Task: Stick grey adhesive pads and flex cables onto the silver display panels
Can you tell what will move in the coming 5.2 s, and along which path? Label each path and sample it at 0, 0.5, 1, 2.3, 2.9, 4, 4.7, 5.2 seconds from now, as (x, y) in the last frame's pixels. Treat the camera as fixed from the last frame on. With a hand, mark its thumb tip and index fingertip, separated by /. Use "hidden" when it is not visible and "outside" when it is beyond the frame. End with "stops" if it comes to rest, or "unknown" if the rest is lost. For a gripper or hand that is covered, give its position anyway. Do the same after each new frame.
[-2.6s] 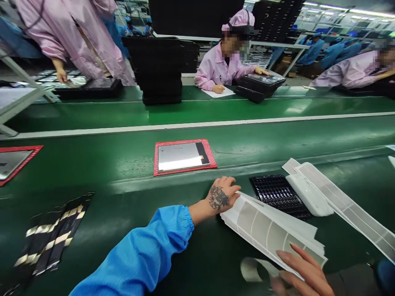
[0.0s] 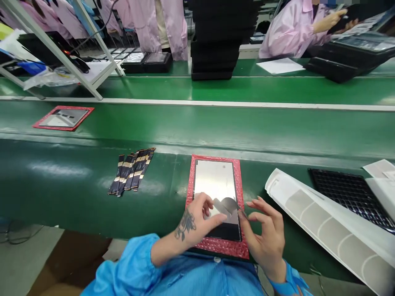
grey adhesive pad: (226, 206) (222, 207) (226, 222) (231, 228) stops
left hand: (226, 211)/(214, 205) (219, 207)/(213, 209) (215, 221)/(206, 224) (212, 224)/(207, 229) stops
right hand: (242, 214)/(246, 219) (235, 216)/(238, 220) (242, 225)/(242, 232) (239, 232)/(241, 238) stops

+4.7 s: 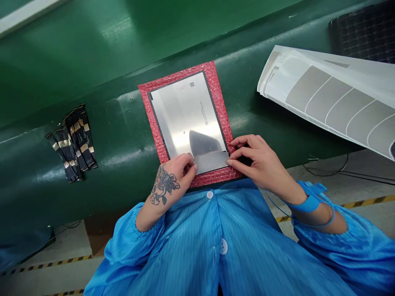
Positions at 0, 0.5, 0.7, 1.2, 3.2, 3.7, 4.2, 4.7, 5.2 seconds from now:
grey adhesive pad: (211, 162) (211, 162) (211, 162) (211, 163) (191, 126) stops
black flex cable: hidden hidden hidden hidden hidden hidden hidden (47, 168) (164, 82)
left hand: (193, 165)/(191, 172) (194, 165)/(191, 174) (194, 166)/(192, 173) (194, 166)/(191, 171) (197, 171)/(198, 149) (90, 156)/(93, 149) (72, 169)/(66, 176) (48, 181)/(44, 192) (155, 107)/(162, 121)
right hand: (230, 158)/(230, 163) (230, 158)/(230, 163) (229, 158)/(230, 163) (230, 158)/(230, 163) (209, 167)/(194, 148) unknown

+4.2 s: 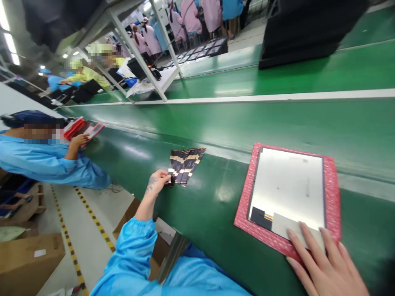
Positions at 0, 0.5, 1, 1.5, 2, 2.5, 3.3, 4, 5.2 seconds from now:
black flex cable: hidden (169, 167) (293, 191) (295, 189) (295, 191) (285, 190) (286, 192) (287, 192) (279, 191)
left hand: (174, 175)/(168, 176) (163, 174)/(159, 179) (278, 202)/(269, 207) (277, 209)/(270, 203) (264, 218)/(272, 217) (261, 218)/(273, 219) (259, 219)/(270, 222) (260, 219)/(270, 222) (260, 225)/(272, 217)
right hand: (291, 266)/(289, 234) (341, 249)/(331, 215) (271, 210)/(277, 218) (278, 202)/(285, 217) (280, 206)/(283, 218) (275, 207)/(274, 215) (276, 207)/(277, 219) (275, 207)/(277, 218) (289, 200)/(313, 181)

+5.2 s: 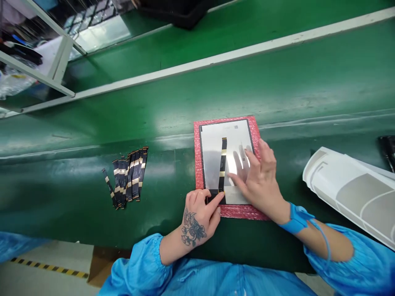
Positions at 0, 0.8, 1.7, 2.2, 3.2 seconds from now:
silver display panel on red bubble wrap: (228, 161) (221, 170) (190, 97) (177, 104) (177, 104)
stack of white sheets with grey pads: (355, 189) (355, 189) (355, 189) outside outside
left hand: (216, 205)/(223, 192) (213, 184)/(208, 175) (214, 92)/(210, 93) (323, 183)/(315, 163) (325, 185)/(345, 180)
right hand: (230, 172)/(241, 149) (241, 244)/(238, 207) (251, 226)/(239, 214) outside outside

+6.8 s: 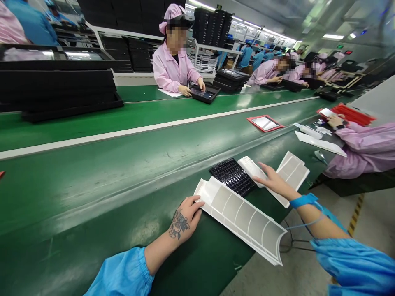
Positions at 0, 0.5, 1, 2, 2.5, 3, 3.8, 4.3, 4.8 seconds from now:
stack of white sheets with grey pads: (242, 219) (241, 219) (240, 221) (237, 222) (233, 222) stops
white packet: (252, 171) (255, 163) (259, 162) stops
black gridded plastic tray: (233, 177) (233, 177) (242, 174) stops
left hand: (197, 209)/(205, 204) (198, 210)/(205, 205) (198, 210)/(205, 206) (202, 217)/(204, 210) (206, 221)/(204, 215) (215, 201)/(221, 187) (219, 200)/(219, 197) (215, 200)/(219, 195) (212, 199)/(220, 193)
right hand: (256, 173)/(258, 163) (248, 161)/(249, 156) (236, 173)/(233, 167) (301, 236)/(292, 233) (224, 196)/(222, 197) (222, 195)/(219, 193) (217, 199)/(216, 198) (221, 200)/(219, 199) (217, 198)/(217, 200)

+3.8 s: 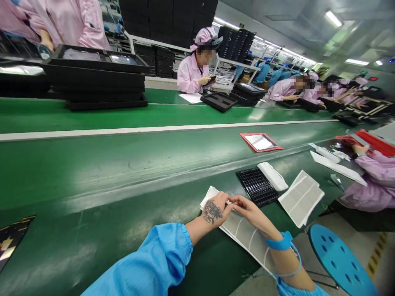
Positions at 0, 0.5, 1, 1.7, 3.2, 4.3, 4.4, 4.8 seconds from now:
stack of white sheets with grey pads: (244, 230) (243, 228) (243, 228) (243, 229) (243, 229) (228, 221) stops
grey adhesive pad: hidden hidden hidden hidden (265, 235) (143, 228) stops
left hand: (231, 205)/(231, 203) (226, 205)/(231, 200) (224, 203)/(232, 199) (218, 192)/(219, 195) (216, 192)/(219, 193) (135, 240)/(131, 251) stops
right hand: (230, 204)/(228, 203) (234, 205)/(231, 205) (229, 203)/(228, 206) (231, 202)/(232, 210) (276, 237)/(274, 238) (155, 229)/(162, 233) (155, 229)/(162, 234) (158, 227)/(164, 231)

